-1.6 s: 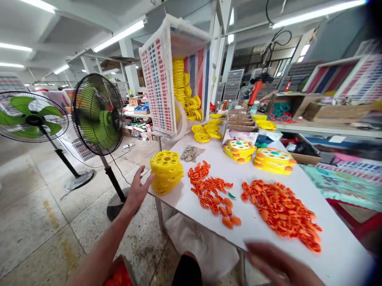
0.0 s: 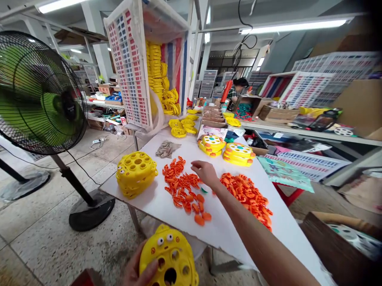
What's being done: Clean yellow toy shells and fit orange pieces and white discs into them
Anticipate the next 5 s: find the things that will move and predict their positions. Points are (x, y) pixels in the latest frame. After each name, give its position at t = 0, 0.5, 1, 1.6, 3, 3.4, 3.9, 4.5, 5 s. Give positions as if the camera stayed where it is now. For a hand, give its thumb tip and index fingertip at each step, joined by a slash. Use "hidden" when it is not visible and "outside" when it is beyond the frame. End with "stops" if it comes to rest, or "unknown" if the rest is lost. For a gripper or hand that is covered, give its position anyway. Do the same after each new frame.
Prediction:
yellow duck toy shell: (168, 259) (166, 265) (163, 270) outside outside outside outside outside outside
orange beak piece: hidden hidden (190, 175) (214, 255) (243, 280) (244, 283) outside outside (204, 266)
right hand: (193, 167)/(190, 166) (180, 157)/(180, 157) (193, 174)/(190, 169) (219, 256)/(208, 245) outside/(246, 280) outside/(245, 270) outside/(234, 264) outside/(222, 256) (209, 182)/(204, 178)

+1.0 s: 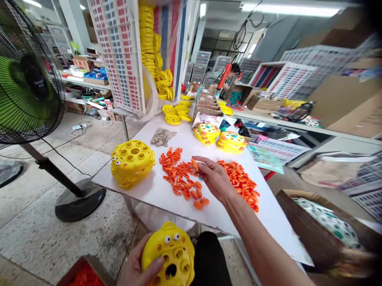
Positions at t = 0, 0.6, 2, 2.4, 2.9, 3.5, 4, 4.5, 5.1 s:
yellow duck toy shell: (169, 257) (198, 283) outside outside outside outside (205, 273) (203, 269) (212, 273)
orange beak piece: (195, 165) (224, 243) (250, 261) (251, 263) (254, 270) (240, 271) (213, 252) (210, 251) (221, 252)
orange head tuft piece: hidden hidden hidden hidden hidden hidden hidden (206, 167) (233, 232)
left hand: (162, 256)/(160, 238) (205, 275)/(195, 248) (248, 272)/(232, 247) (254, 283)/(240, 255) outside/(244, 258) outside/(229, 255) (210, 267)/(204, 243) (207, 266)/(202, 243) (219, 269)/(211, 241)
right hand: (198, 164)/(193, 159) (231, 244)/(217, 233) (259, 270)/(254, 261) (258, 270)/(252, 252) (262, 284)/(241, 248) (248, 279)/(229, 241) (207, 171)/(202, 167) (206, 169)/(202, 165) (234, 229)/(223, 223)

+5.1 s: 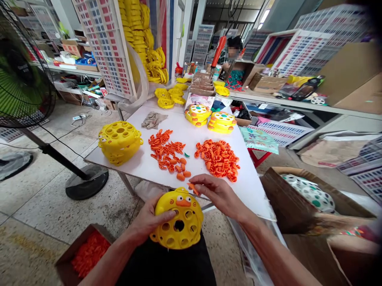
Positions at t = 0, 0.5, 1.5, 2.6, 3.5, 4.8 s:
yellow duck toy shell: (178, 220) (181, 222) (182, 230) (177, 215) (174, 224) (170, 194)
orange beak piece: (183, 203) (190, 212) (193, 226) (193, 200) (193, 226) (183, 181)
orange head tuft piece: (193, 188) (188, 199) (190, 208) (197, 193) hidden (189, 178)
orange oval foot piece: hidden hidden hidden hidden (186, 173) (194, 201)
left hand: (177, 213)/(178, 198) (184, 223)/(183, 203) (184, 236)/(183, 217) (166, 213)/(169, 198) (175, 207)/(174, 201) (162, 182)/(161, 177)
right hand: (194, 186)/(188, 183) (191, 203)/(186, 198) (190, 211)/(185, 212) (200, 202)/(195, 194) (187, 175)/(184, 174) (193, 206)/(192, 198)

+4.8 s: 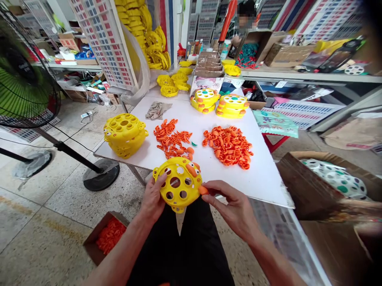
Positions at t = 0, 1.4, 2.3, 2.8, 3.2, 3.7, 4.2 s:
yellow duck toy shell: (178, 184) (190, 220) (193, 215) (193, 219) (196, 221) (194, 226) (189, 194)
orange beak piece: (191, 170) (169, 221) (176, 228) (177, 231) (178, 234) (174, 236) (176, 188)
orange head tuft piece: (197, 167) (162, 204) (166, 212) (166, 215) (167, 216) (164, 220) (168, 176)
orange oval foot piece: (204, 190) (211, 206) (214, 196) (213, 196) (216, 198) (213, 205) (216, 190)
left hand: (169, 172)/(168, 168) (173, 215)/(183, 205) (183, 221)/(188, 206) (184, 225)/(189, 206) (183, 224)/(190, 207) (181, 230)/(189, 211) (173, 210)/(178, 189)
right hand: (203, 195)/(201, 188) (217, 212)/(206, 203) (214, 203)/(212, 194) (215, 203)/(214, 195) (217, 204)/(216, 194) (214, 211)/(207, 199) (219, 187)/(213, 179)

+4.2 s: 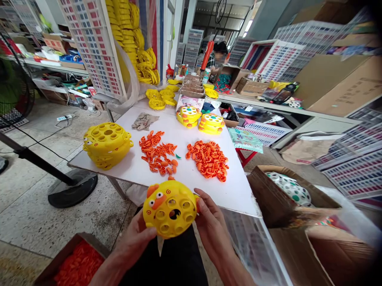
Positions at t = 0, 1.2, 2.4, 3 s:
yellow duck toy shell: (171, 210) (164, 209) (174, 227) (171, 231)
orange beak piece: (159, 203) (180, 201) (192, 233) (185, 239)
orange head tuft piece: (152, 190) (185, 195) hidden hidden
orange oval foot piece: (198, 205) (156, 236) (154, 250) (148, 252)
orange oval foot piece: hidden hidden (183, 191) (172, 211)
left hand: (154, 228)/(161, 204) (155, 203)/(156, 192) (176, 215)/(177, 201) (180, 220)/(176, 215)
right hand: (200, 202)/(195, 193) (191, 163)/(191, 155) (184, 196)/(177, 186) (176, 215)/(171, 209)

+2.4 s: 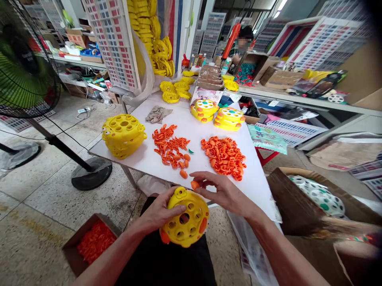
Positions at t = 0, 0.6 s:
orange beak piece: (203, 226) (196, 231)
orange oval foot piece: (195, 184) (184, 203)
left hand: (188, 207)/(188, 193) (191, 212)/(187, 207)
right hand: (196, 189)/(189, 178) (187, 206)/(183, 200)

